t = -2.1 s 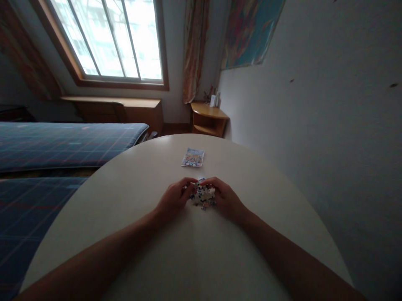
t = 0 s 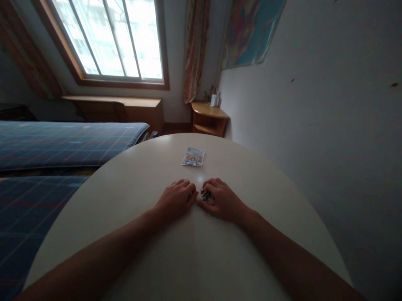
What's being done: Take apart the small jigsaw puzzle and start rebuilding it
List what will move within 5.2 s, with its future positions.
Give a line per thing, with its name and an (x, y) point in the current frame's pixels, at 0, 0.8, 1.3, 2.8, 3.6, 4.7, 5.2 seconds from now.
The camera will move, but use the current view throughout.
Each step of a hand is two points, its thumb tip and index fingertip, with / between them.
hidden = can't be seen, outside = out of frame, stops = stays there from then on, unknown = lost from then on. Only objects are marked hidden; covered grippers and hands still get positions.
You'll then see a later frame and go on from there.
small jigsaw puzzle pieces: (204, 197) (202, 207) (203, 202) (199, 199) (207, 199) stops
left hand: (196, 192)/(194, 195) (190, 179)/(190, 188) (190, 192)/(195, 184) (198, 198)/(200, 183) (199, 200)/(205, 194) (202, 210)/(205, 197) (200, 201)/(202, 199)
right hand: (199, 204)/(203, 196) (199, 201)/(200, 197) (209, 224)/(206, 187) (202, 190)/(198, 186) (210, 207)/(203, 195) (211, 210)/(211, 204) (211, 208)/(205, 198)

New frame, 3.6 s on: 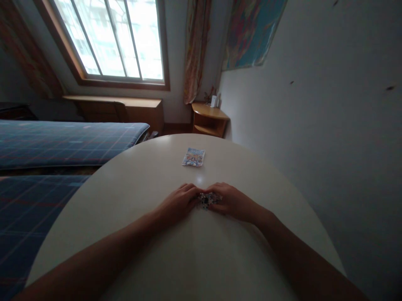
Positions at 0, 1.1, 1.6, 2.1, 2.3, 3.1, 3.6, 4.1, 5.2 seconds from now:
small jigsaw puzzle pieces: (207, 199) (207, 204) (207, 201) (202, 199) (204, 201) (204, 205) (205, 208) (206, 210) (202, 208)
left hand: (199, 200)/(205, 193) (202, 210)/(205, 196) (200, 201)/(202, 199) (200, 203)/(202, 193) (201, 202)/(201, 196) (204, 208)/(205, 205) (199, 193)/(196, 200) (197, 191)/(199, 198) (181, 209)/(189, 204)
right hand: (210, 206)/(203, 194) (210, 210)/(211, 204) (210, 208)/(205, 197) (209, 196)/(203, 195) (209, 195)/(202, 193) (209, 206)/(207, 205) (204, 196)/(205, 198) (203, 204)/(204, 201) (219, 214)/(214, 211)

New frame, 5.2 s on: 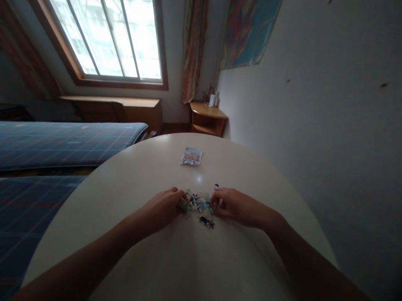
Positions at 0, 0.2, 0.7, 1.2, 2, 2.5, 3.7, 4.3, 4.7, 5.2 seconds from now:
small jigsaw puzzle pieces: (199, 206) (195, 204) (190, 204) (187, 200) (200, 199) (189, 203) (196, 201) (193, 203) stops
left hand: (179, 208)/(187, 202) (184, 194)/(187, 192) (187, 182)/(187, 181) (186, 180)/(189, 182) (186, 202)/(192, 193) (183, 187)/(184, 183) (188, 197)/(190, 197) (195, 194)/(194, 195) (189, 197)/(189, 189) (203, 212)/(199, 184)
right hand: (216, 212)/(211, 209) (210, 200)/(203, 201) (192, 237)/(188, 195) (200, 195)/(196, 194) (210, 204)/(209, 186) (207, 197)/(201, 194) (201, 216)/(199, 187) (196, 195)/(195, 197) (203, 211)/(199, 188) (200, 212)/(198, 178)

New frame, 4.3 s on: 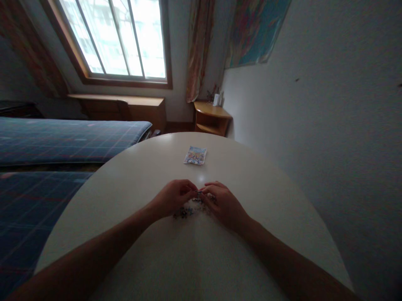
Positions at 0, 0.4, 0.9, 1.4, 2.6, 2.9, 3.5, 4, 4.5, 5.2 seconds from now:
small jigsaw puzzle pieces: (197, 202) (199, 201) (199, 204) (179, 194) (165, 175) (152, 176) stops
left hand: (199, 194)/(197, 195) (192, 197)/(193, 189) (207, 212)/(203, 183) (205, 205)/(214, 195) (168, 164)/(169, 163) (172, 173)/(172, 166) (188, 185)/(192, 175) (202, 177)/(199, 166) (198, 194)/(201, 179) (198, 196)/(202, 181)
right hand: (200, 195)/(198, 197) (207, 211)/(203, 188) (204, 212)/(202, 178) (217, 180)/(214, 174) (214, 184)/(210, 179) (214, 185)/(211, 180) (211, 189)/(208, 183) (212, 189)/(208, 183) (210, 190)/(206, 180) (206, 201)/(206, 180)

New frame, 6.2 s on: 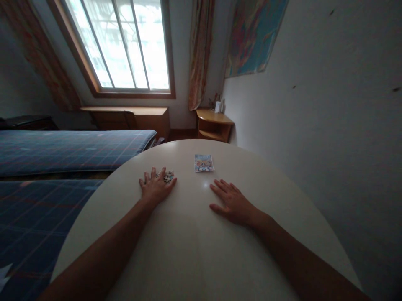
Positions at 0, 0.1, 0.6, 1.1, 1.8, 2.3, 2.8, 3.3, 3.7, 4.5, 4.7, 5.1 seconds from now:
small jigsaw puzzle pieces: (162, 178) (164, 177) (194, 190) (202, 199) (203, 202) (203, 205) (203, 204) (201, 202) (202, 202) (201, 202) (198, 202) (197, 202)
left hand: (175, 178)/(164, 168) (175, 178)/(167, 169) (197, 195)/(199, 181) (198, 209)/(210, 186) (200, 197)/(207, 189) (202, 196)/(207, 193) (202, 193)/(208, 194) (194, 186)/(200, 183) (199, 191)/(202, 188) (198, 189)/(199, 191) (193, 183)/(194, 184) (189, 184)/(190, 187)

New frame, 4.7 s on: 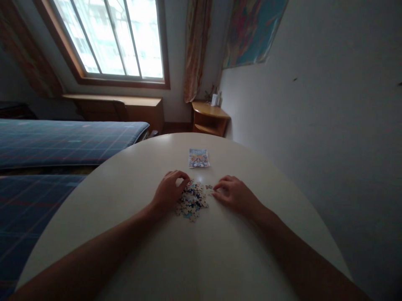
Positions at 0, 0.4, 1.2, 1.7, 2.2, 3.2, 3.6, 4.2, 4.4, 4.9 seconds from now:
left hand: (188, 180)/(188, 181) (183, 181)/(184, 183) (197, 197)/(203, 194) (194, 187)/(200, 187) (184, 179)/(187, 178) (177, 177)/(181, 177) (190, 184)/(192, 183) (191, 191)/(192, 189) stops
right hand: (215, 193)/(215, 191) (215, 191)/(215, 193) (209, 191)/(209, 192) (210, 191)/(207, 190) (205, 195)/(205, 195) (204, 200)/(197, 192) (203, 201)/(197, 189) (206, 196)/(202, 183) (204, 200)/(198, 191) (204, 200)/(198, 194)

